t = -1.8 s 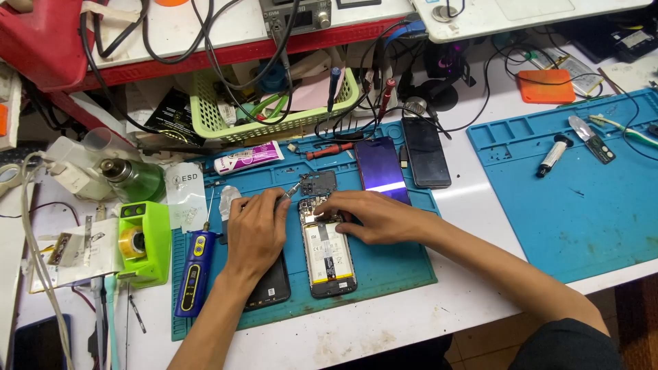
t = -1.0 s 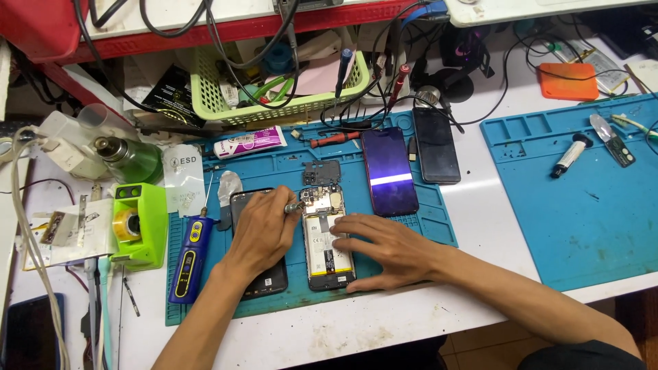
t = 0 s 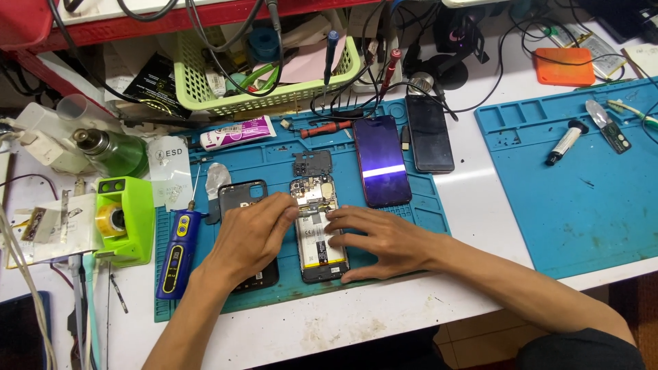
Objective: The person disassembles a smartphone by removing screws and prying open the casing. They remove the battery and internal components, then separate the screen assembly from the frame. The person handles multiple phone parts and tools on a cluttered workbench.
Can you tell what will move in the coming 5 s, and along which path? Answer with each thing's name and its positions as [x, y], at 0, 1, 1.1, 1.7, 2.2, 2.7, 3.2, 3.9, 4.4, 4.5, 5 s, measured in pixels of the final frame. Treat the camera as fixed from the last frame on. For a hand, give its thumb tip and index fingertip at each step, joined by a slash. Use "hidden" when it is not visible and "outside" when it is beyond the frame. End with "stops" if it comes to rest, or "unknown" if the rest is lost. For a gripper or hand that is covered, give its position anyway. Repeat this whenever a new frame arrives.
silver precision screwdriver: [307, 210] [308, 233] [310, 233] [310, 246] [320, 256] hidden hidden hidden hidden hidden hidden
left hand: [296, 208]/[293, 218] [320, 236]/[315, 245] [321, 238]/[315, 246] [322, 251]/[317, 255] [322, 267]/[323, 249] [305, 252]/[314, 259] [306, 289]/[330, 267] [312, 271]/[326, 271] [301, 276]/[321, 262] [305, 258]/[309, 254] [278, 293]/[327, 248]
right hand: [342, 284]/[330, 248] [338, 280]/[333, 256] [339, 279]/[333, 256] [338, 279]/[334, 257] [338, 282]/[337, 257] [342, 284]/[335, 261] [344, 278]/[334, 258] [337, 276]/[332, 260] stops

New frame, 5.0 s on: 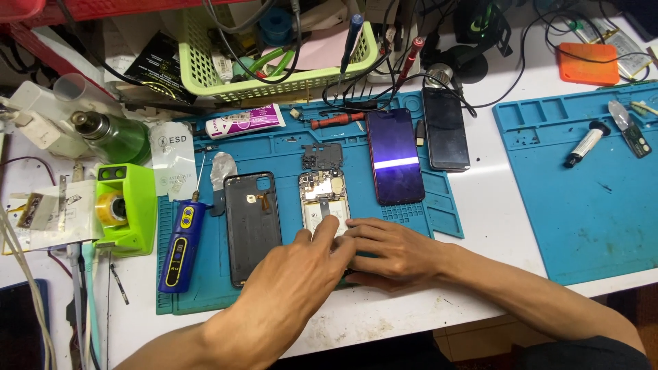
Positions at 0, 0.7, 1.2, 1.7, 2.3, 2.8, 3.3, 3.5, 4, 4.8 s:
silver precision screwdriver: hidden hidden [314, 245] [326, 240] [286, 202] [293, 203] [293, 208] stops
left hand: [284, 291]/[336, 246] [281, 274]/[329, 236] [303, 245]/[307, 240] [318, 241]/[318, 241] [294, 203]/[287, 203] [304, 210]/[293, 204] [307, 214]/[296, 206] [309, 216]/[298, 208] [308, 215]/[297, 208] [303, 212]/[291, 205]
right hand: [346, 274]/[346, 261] [342, 282]/[345, 265] [343, 260]/[344, 252] [341, 260]/[349, 242] [339, 277]/[335, 260] [343, 279]/[341, 249] [343, 279]/[339, 244] [344, 278]/[336, 239] [342, 277]/[335, 234] [345, 279]/[343, 229]

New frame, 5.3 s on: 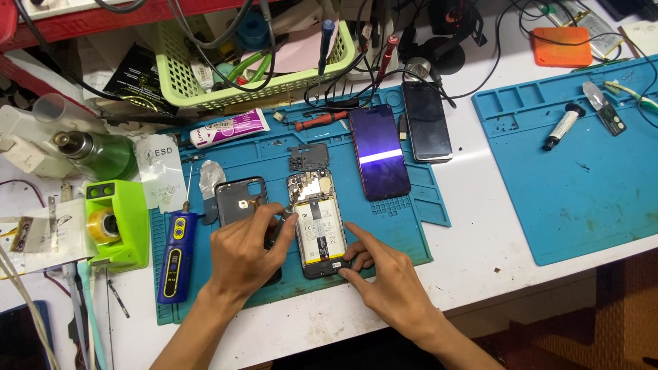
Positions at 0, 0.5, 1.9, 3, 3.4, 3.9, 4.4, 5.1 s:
silver precision screwdriver: [283, 217] [285, 217] [287, 219] [248, 199] [218, 193] [221, 193] [221, 191] [227, 194]
small black speaker module: [326, 268] [326, 268] [326, 268] [324, 271] [248, 287] [236, 292] stops
left hand: [295, 219]/[282, 213] [298, 219]/[283, 215] [298, 221]/[285, 218] [260, 208]/[245, 202] [225, 192]/[214, 192] [230, 195]/[219, 194] [227, 194]/[218, 191] [236, 197]/[224, 195]
right hand: [342, 274]/[347, 222] [343, 272]/[342, 216] [341, 275]/[350, 221] [341, 270]/[342, 266] [271, 274]/[274, 271] [327, 161]/[309, 137] [326, 163]/[314, 141] [323, 156]/[298, 125]

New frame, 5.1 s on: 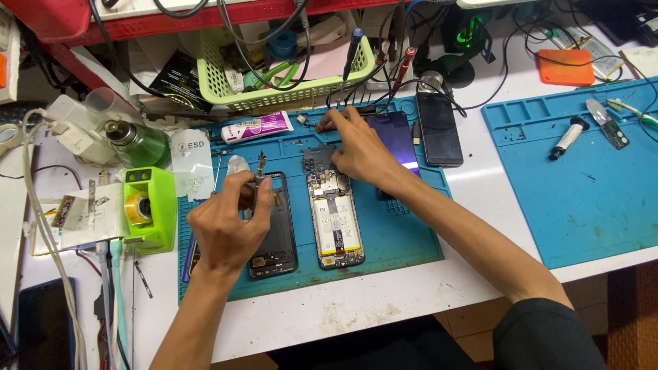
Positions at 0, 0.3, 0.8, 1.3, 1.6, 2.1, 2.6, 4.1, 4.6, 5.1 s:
silver precision screwdriver: [258, 179] [258, 180] [237, 174] [179, 155] [179, 154] [178, 154] [270, 172] [321, 158] stops
black phone back cover: [271, 225] [271, 225] [271, 225] [271, 225] [268, 226] [254, 211] [263, 191] stops
black motherboard cover plate: [321, 158] [307, 157] [301, 155] [263, 235] [258, 207] stops
left hand: [266, 182]/[255, 180] [265, 182]/[257, 181] [247, 176]/[238, 176] [192, 156]/[189, 156] [198, 159]/[194, 159] [194, 158]/[190, 157] [279, 187]/[274, 190] [331, 210]/[333, 194] [329, 209]/[339, 193] [321, 208]/[332, 186]
right hand: [343, 154]/[322, 125] [311, 168]/[305, 143] [303, 169]/[294, 138] [268, 257]/[260, 224] [272, 285]/[265, 249] [269, 257]/[264, 240] [322, 217]/[322, 203] [366, 259]/[351, 202] [358, 235]/[345, 201] [350, 193]/[343, 188]

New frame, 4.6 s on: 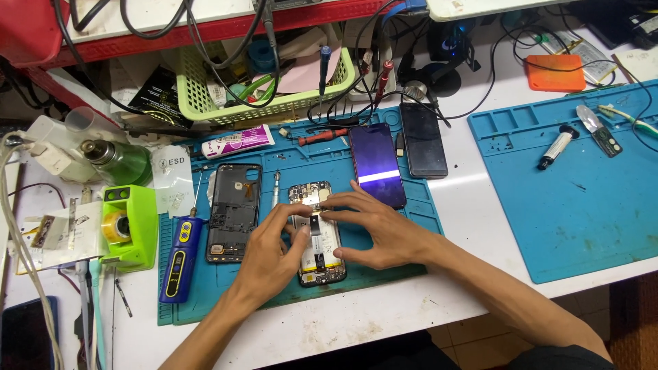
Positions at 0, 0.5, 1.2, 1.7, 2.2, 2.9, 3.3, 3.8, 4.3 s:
opened smartphone: [318, 234] [319, 234] [317, 233] [317, 236] [317, 235] [317, 235] [323, 235] [335, 240] [335, 237]
white phone battery with yellow edge: [320, 242] [320, 242] [317, 238] [309, 239] [259, 217] [271, 219] [277, 216] stops
phone motherboard: [311, 195] [311, 195] [311, 195] [311, 195] [311, 195] [311, 195] [311, 198] [326, 201] [328, 198]
left hand: [302, 228]/[313, 211] [295, 226]/[306, 204] [304, 229]/[301, 201] [288, 221]/[291, 194] [239, 198]/[242, 186] [275, 221]/[282, 219] [302, 242]/[302, 222] [311, 247]/[313, 229] [307, 238]/[307, 222]
right hand: [331, 255]/[320, 219] [327, 210]/[319, 205] [329, 205]/[322, 203] [326, 208]/[322, 187] [325, 216]/[316, 210] [329, 212]/[320, 209] [332, 213]/[323, 196] [350, 224]/[329, 189] [353, 218]/[329, 187]

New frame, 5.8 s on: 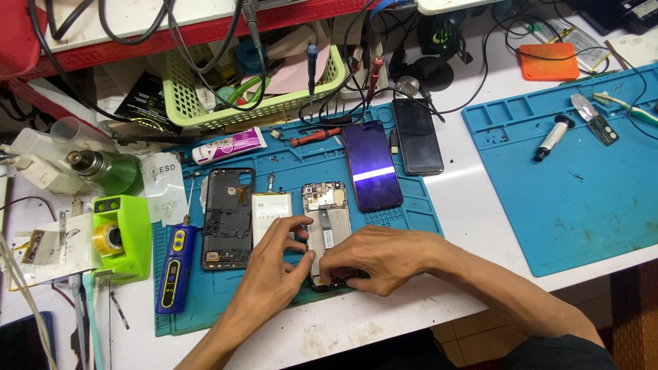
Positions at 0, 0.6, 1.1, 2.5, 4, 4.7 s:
opened smartphone: [329, 236] [329, 237] [331, 237] [324, 216] [317, 237] [320, 238]
left hand: [311, 253]/[315, 221] [311, 254]/[315, 222] [312, 255]/[315, 218] [317, 256]/[317, 237] [286, 231]/[286, 219] [191, 198]/[196, 192]
right hand: [350, 284]/[333, 284] [355, 283]/[333, 285] [344, 274]/[334, 273] [340, 208]/[312, 216] [317, 229]/[305, 218] [329, 242]/[311, 202]

